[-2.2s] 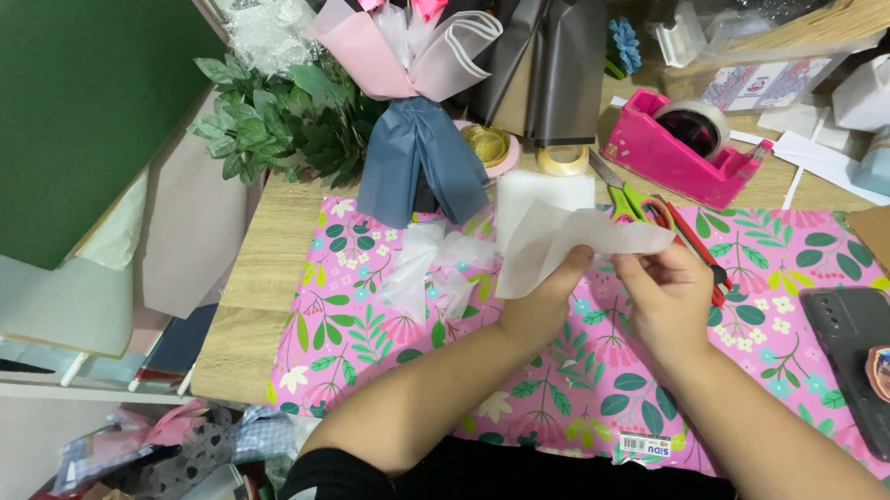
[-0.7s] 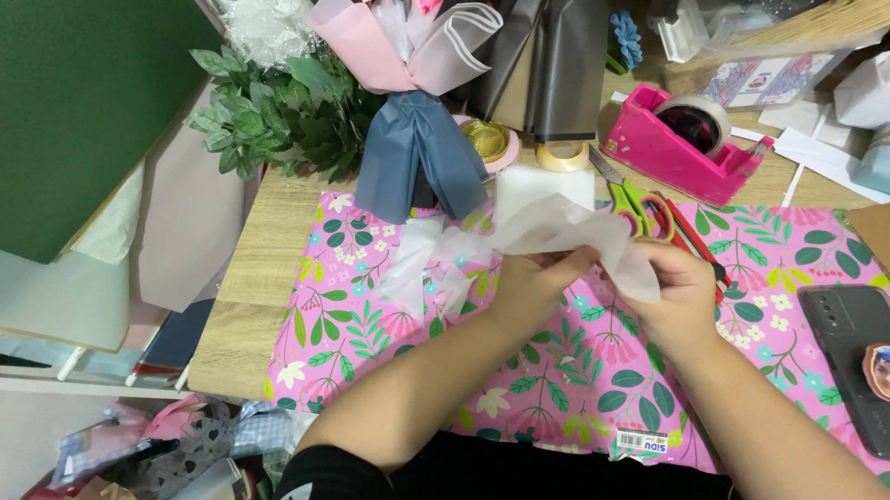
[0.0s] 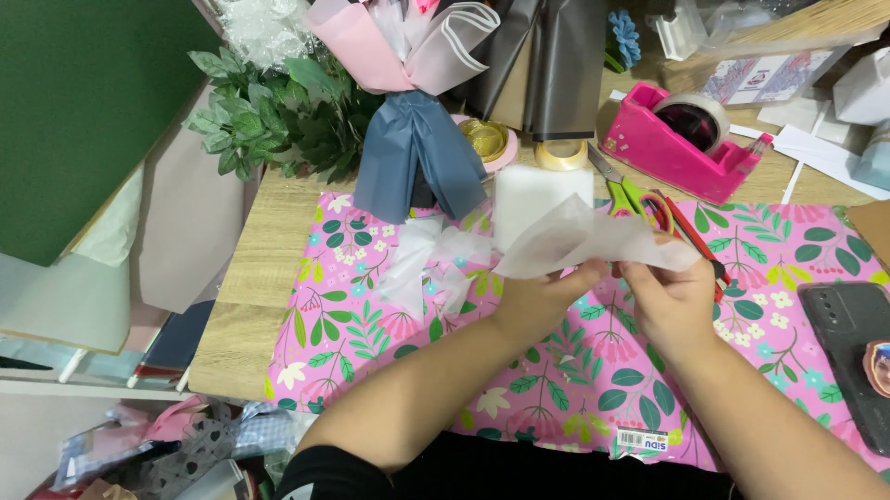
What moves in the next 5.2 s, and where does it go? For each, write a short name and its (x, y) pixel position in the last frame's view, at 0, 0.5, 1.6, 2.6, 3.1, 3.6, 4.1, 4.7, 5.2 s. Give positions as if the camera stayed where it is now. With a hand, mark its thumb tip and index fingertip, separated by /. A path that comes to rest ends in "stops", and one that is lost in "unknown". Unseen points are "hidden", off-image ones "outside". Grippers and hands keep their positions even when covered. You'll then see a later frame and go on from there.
translucent white wrapping paper piece: (591, 240) (596, 253) (592, 271) (618, 244) (630, 271) (633, 264) (625, 255) (621, 248) (642, 267)
left hand: (604, 258)/(601, 236) (605, 273)/(608, 257) (605, 282)/(601, 257) (607, 265)/(607, 240) (606, 283)/(609, 277) (600, 273)/(604, 272) (608, 287)/(597, 270) (576, 253)/(569, 258) (618, 277)/(605, 287)
right hand: (616, 262)/(622, 251) (610, 277)/(612, 284) (616, 270)/(612, 276) (626, 256)/(617, 255) (611, 277)/(614, 273) (616, 275)/(614, 263) (638, 255)/(630, 258) (625, 256)/(620, 259) (634, 256)/(634, 252)

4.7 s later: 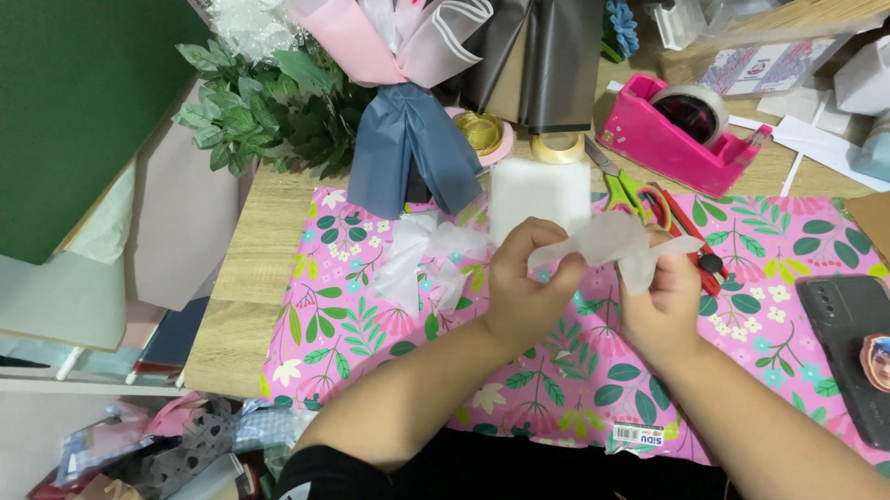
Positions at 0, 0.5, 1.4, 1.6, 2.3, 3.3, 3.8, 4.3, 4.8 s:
translucent white wrapping paper piece: (616, 243) (638, 262) (629, 286) (625, 293) (632, 237) (597, 220) (623, 230) (599, 224) (609, 226)
left hand: (571, 249)/(563, 254) (613, 273)/(600, 283) (601, 272)/(604, 268) (604, 276)/(604, 266) (587, 258)/(603, 245) (573, 238)/(568, 229) (589, 252)/(577, 251) (580, 243)/(572, 242) (601, 252)/(581, 249)
right hand: (621, 252)/(616, 255) (630, 250)/(630, 246) (593, 285)/(603, 271) (595, 299)/(601, 276) (625, 240)/(619, 249) (612, 240)/(603, 242) (626, 252)/(624, 241) (622, 249)/(619, 251) (620, 252)/(615, 247)

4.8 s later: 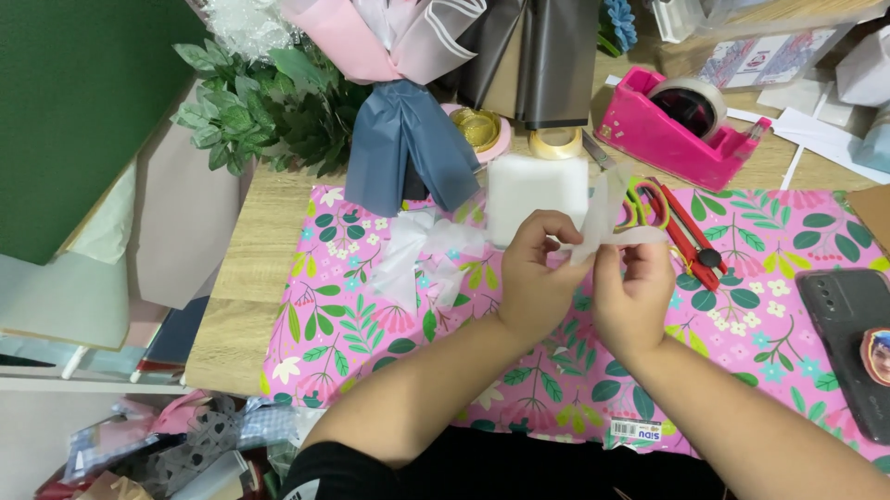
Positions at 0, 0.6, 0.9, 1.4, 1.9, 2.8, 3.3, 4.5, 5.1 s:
translucent white wrapping paper piece: (605, 222) (597, 209) (601, 213) (625, 225) (602, 217) (605, 206) (581, 207) (578, 240) (590, 249)
left hand: (596, 248)/(576, 245) (569, 232)/(564, 230) (567, 229)/(554, 229) (622, 267)/(603, 265) (583, 260)/(579, 244) (603, 244)/(597, 234) (594, 240)/(587, 233) (581, 247)/(572, 233) (586, 252)/(574, 240)
right hand: (617, 248)/(611, 243) (622, 243)/(621, 242) (619, 244)/(621, 244) (622, 243)/(622, 243) (608, 237)/(609, 237) (615, 234)/(607, 229) (607, 233)/(602, 228) (590, 251)/(599, 249) (586, 261)/(600, 257)

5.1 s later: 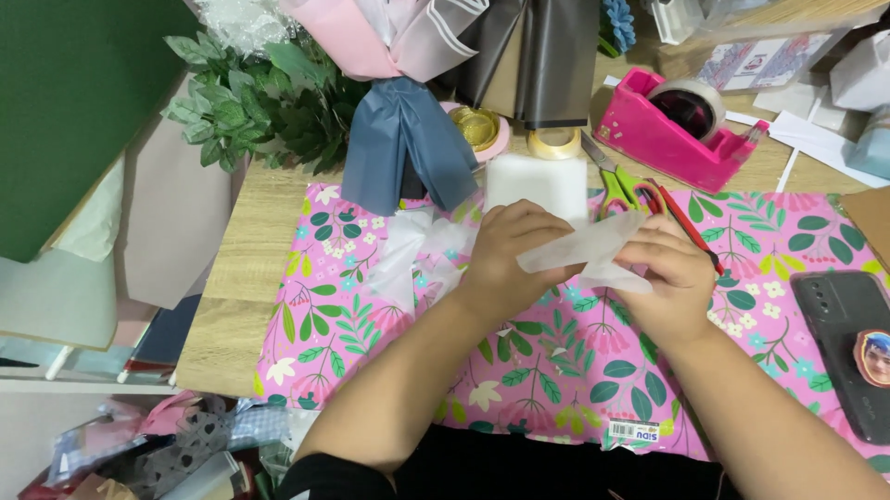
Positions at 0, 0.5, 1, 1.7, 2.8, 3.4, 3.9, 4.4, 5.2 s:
translucent white wrapping paper piece: (591, 250) (606, 229) (608, 228) (608, 228) (606, 214) (602, 223) (601, 220) (599, 215) (605, 220)
left hand: (587, 253)/(575, 241) (591, 257)/(576, 237) (578, 249)/(571, 231) (573, 242)/(569, 238) (565, 233)/(557, 227) (577, 239)/(573, 236) (573, 239)/(565, 243) (576, 243)/(568, 240) (558, 233)/(556, 228)
right hand: (587, 262)/(601, 259) (604, 252)/(608, 254) (605, 249)/(607, 253) (592, 241)/(596, 244) (600, 242)/(604, 246) (596, 241)/(600, 251) (593, 243)/(598, 240) (600, 243)/(602, 239) (605, 242)/(609, 252)

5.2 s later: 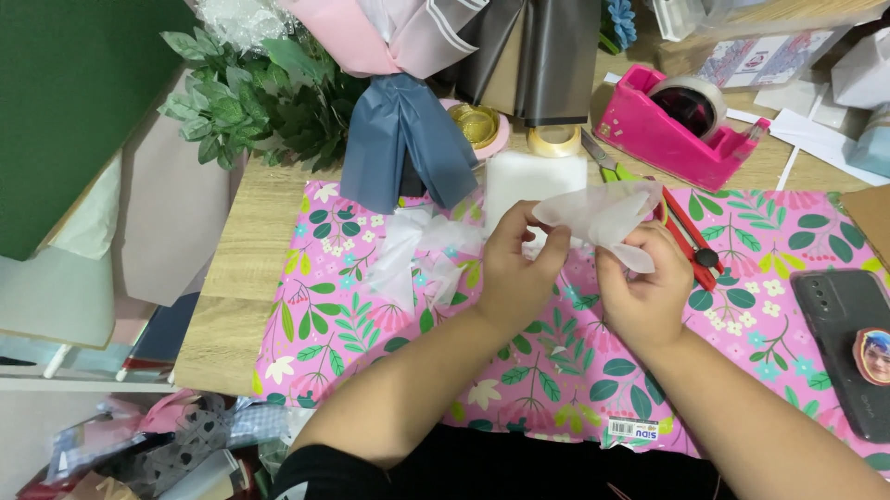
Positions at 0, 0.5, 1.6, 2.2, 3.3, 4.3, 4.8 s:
translucent white wrapping paper piece: (605, 218) (622, 234) (622, 242) (617, 253) (612, 254) (607, 243) (592, 225)
left hand: (558, 232)/(556, 226) (604, 253)/(585, 266) (595, 262)/(589, 246) (592, 256)/(591, 249) (598, 273)/(570, 262) (579, 241)/(575, 233) (560, 225)/(563, 227)
right hand: (605, 240)/(609, 250) (606, 244)/(614, 252) (606, 262)/(611, 264) (599, 262)/(614, 258) (595, 269)/(599, 271) (599, 261)/(603, 270) (581, 258)/(570, 254)

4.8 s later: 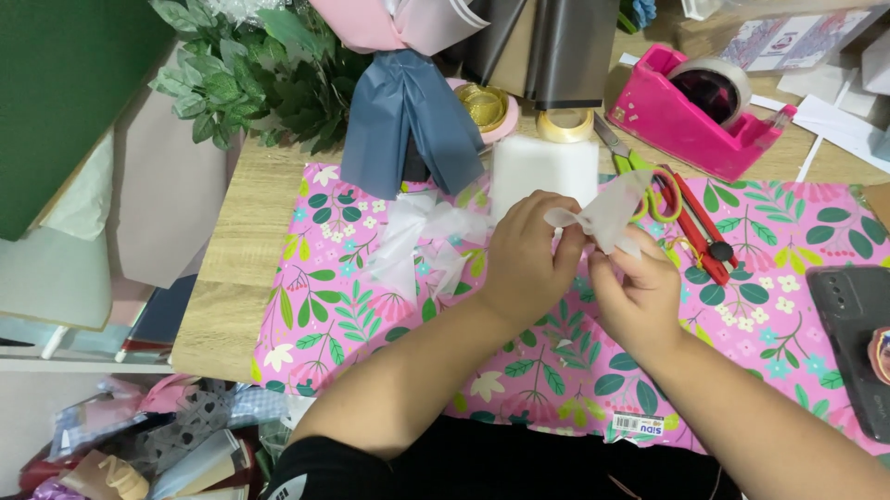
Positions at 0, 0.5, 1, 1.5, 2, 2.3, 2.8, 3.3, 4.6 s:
translucent white wrapping paper piece: (608, 215) (623, 234) (628, 237) (628, 259) (630, 248) (650, 239) (635, 235) (635, 247) (593, 235)
left hand: (575, 215)/(578, 217) (597, 243)/(603, 242) (595, 253)/(601, 242) (599, 269)/(562, 257) (604, 271)/(557, 258) (614, 273)/(595, 249) (603, 257)/(612, 246) (590, 252)/(593, 247) (614, 274)/(587, 206)
right hand: (593, 249)/(582, 245) (606, 253)/(618, 240) (598, 262)/(613, 246) (591, 278)/(611, 271) (589, 267)/(612, 267) (619, 264)/(620, 261) (610, 255)/(615, 243) (605, 256)/(612, 249) (595, 262)/(594, 259)

